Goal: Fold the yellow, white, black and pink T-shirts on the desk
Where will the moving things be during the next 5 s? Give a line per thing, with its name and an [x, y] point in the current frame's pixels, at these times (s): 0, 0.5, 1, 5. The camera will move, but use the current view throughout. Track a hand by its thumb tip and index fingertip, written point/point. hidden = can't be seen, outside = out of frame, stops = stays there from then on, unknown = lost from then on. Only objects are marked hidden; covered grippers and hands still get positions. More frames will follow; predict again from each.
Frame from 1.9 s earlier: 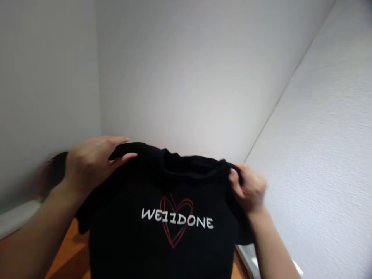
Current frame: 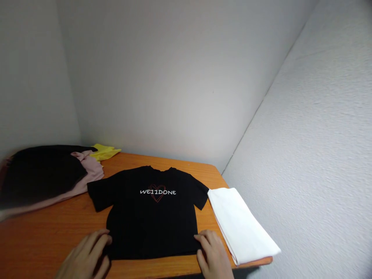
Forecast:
black T-shirt with WE11DONE heart print: [153, 211] [153, 205] [152, 221] [133, 228]
right hand: [201, 249]/[195, 241] [207, 226]/[204, 222] [197, 238]/[196, 232] [121, 196]/[128, 181]

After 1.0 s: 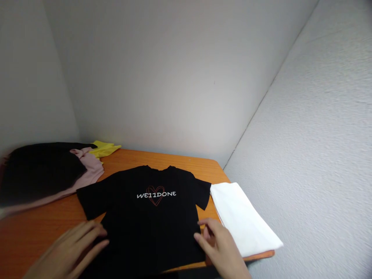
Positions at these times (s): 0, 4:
black T-shirt with WE11DONE heart print: [152, 217] [133, 224]
left hand: [103, 234]/[108, 225] [93, 242]/[93, 255]
right hand: [198, 234]/[197, 227] [121, 193]/[128, 177]

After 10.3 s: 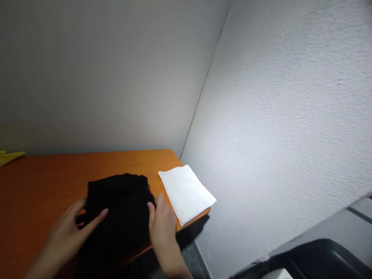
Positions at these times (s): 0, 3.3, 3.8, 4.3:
black T-shirt with WE11DONE heart print: [119, 221] [178, 200] stops
right hand: [153, 203]/[153, 205] [182, 250]/[181, 260] unknown

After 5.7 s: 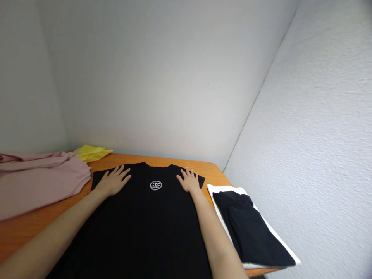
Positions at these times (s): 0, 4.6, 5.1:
black T-shirt with round white logo: [145, 232] [138, 254] [133, 258]
right hand: [178, 175]/[182, 169] [135, 186]/[143, 181] [124, 184]/[124, 188]

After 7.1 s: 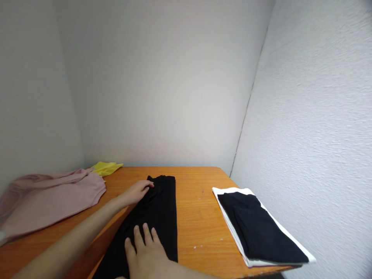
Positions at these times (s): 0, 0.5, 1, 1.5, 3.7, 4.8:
black T-shirt with round white logo: [154, 225] [148, 239] [150, 237] [132, 265] outside [148, 243]
left hand: [151, 190]/[154, 189] [135, 217]/[149, 203] [136, 205]/[151, 195] [118, 222]/[117, 228] [79, 265]/[91, 255] [154, 219]/[153, 207]
right hand: [111, 278]/[124, 240] [151, 202]/[155, 190] [154, 192]/[156, 183] [136, 268]/[142, 257] [189, 259]/[180, 259] [155, 218]/[162, 202]

